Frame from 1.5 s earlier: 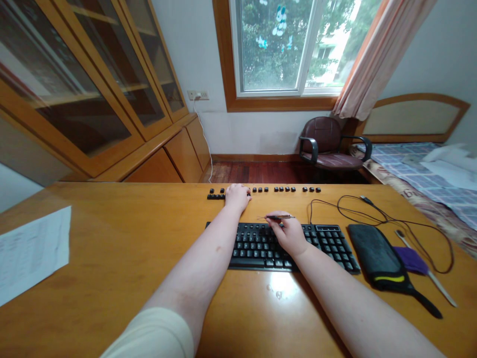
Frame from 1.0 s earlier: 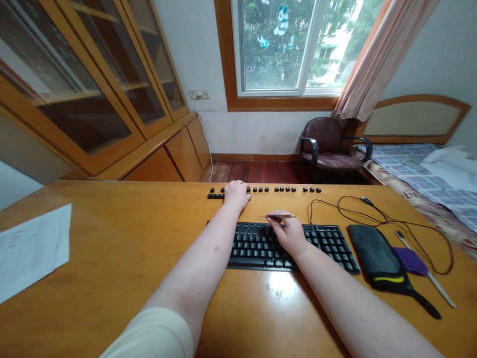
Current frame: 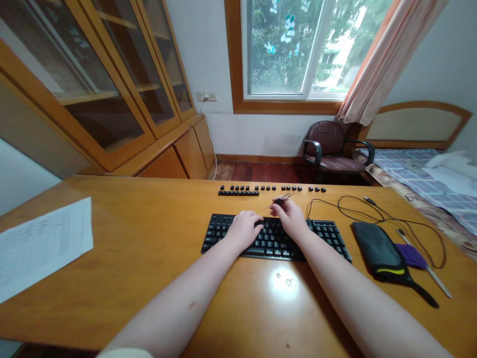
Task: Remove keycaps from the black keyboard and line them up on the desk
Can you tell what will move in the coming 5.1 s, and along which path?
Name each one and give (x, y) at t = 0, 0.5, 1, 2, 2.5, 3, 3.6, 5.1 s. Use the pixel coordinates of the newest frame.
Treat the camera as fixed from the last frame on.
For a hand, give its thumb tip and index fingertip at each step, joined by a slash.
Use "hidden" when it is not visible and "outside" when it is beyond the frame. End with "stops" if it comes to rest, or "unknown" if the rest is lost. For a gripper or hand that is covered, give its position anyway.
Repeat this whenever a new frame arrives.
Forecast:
wire keycap puller with black handle: (279, 201) (272, 213) (270, 221) (282, 211) (282, 216) (283, 214) (282, 222) (292, 208)
black keycap: hidden hidden hidden (266, 215) (263, 215) (265, 215) (264, 214) (262, 191)
left hand: (264, 226)/(264, 220) (269, 230)/(267, 224) (269, 229)/(267, 229) (267, 220)/(268, 214) (264, 219)/(266, 213) (266, 220)/(267, 212) (266, 214)/(265, 211) (266, 195)/(265, 189)
right hand: (273, 205)/(271, 203) (269, 215)/(267, 219) (266, 226)/(265, 227) (274, 214)/(272, 214) (273, 218)/(268, 217) (273, 216)/(269, 217) (273, 224)/(267, 220) (284, 207)/(279, 211)

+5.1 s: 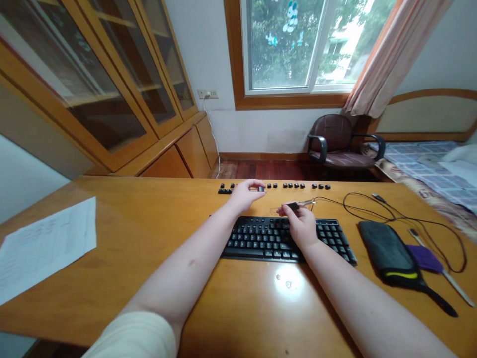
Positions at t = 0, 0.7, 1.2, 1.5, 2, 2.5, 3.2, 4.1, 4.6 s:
wire keycap puller with black handle: (293, 207) (295, 206) (294, 206) (293, 206) (293, 206) (293, 206) (287, 206) (276, 216) (283, 208)
left hand: (266, 194)/(265, 187) (264, 192)/(267, 187) (264, 193)/(264, 189) (263, 194)/(264, 190) (263, 195)/(264, 190) (263, 195)/(263, 190) (268, 221)/(268, 216) (276, 232)/(272, 227) (277, 231)/(274, 225)
right hand: (284, 206)/(280, 210) (286, 205)/(281, 209) (285, 205)/(281, 209) (285, 205)/(281, 208) (285, 206)/(281, 208) (285, 205)/(281, 209) (283, 207)/(279, 209) (272, 220)/(272, 225) (279, 210)/(278, 216)

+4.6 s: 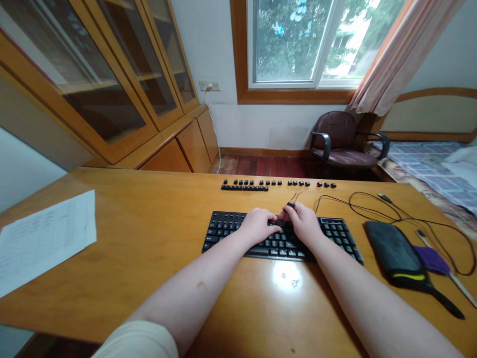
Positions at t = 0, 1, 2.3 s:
left hand: (281, 229)/(278, 223) (277, 215)/(278, 208) (278, 211)/(278, 204)

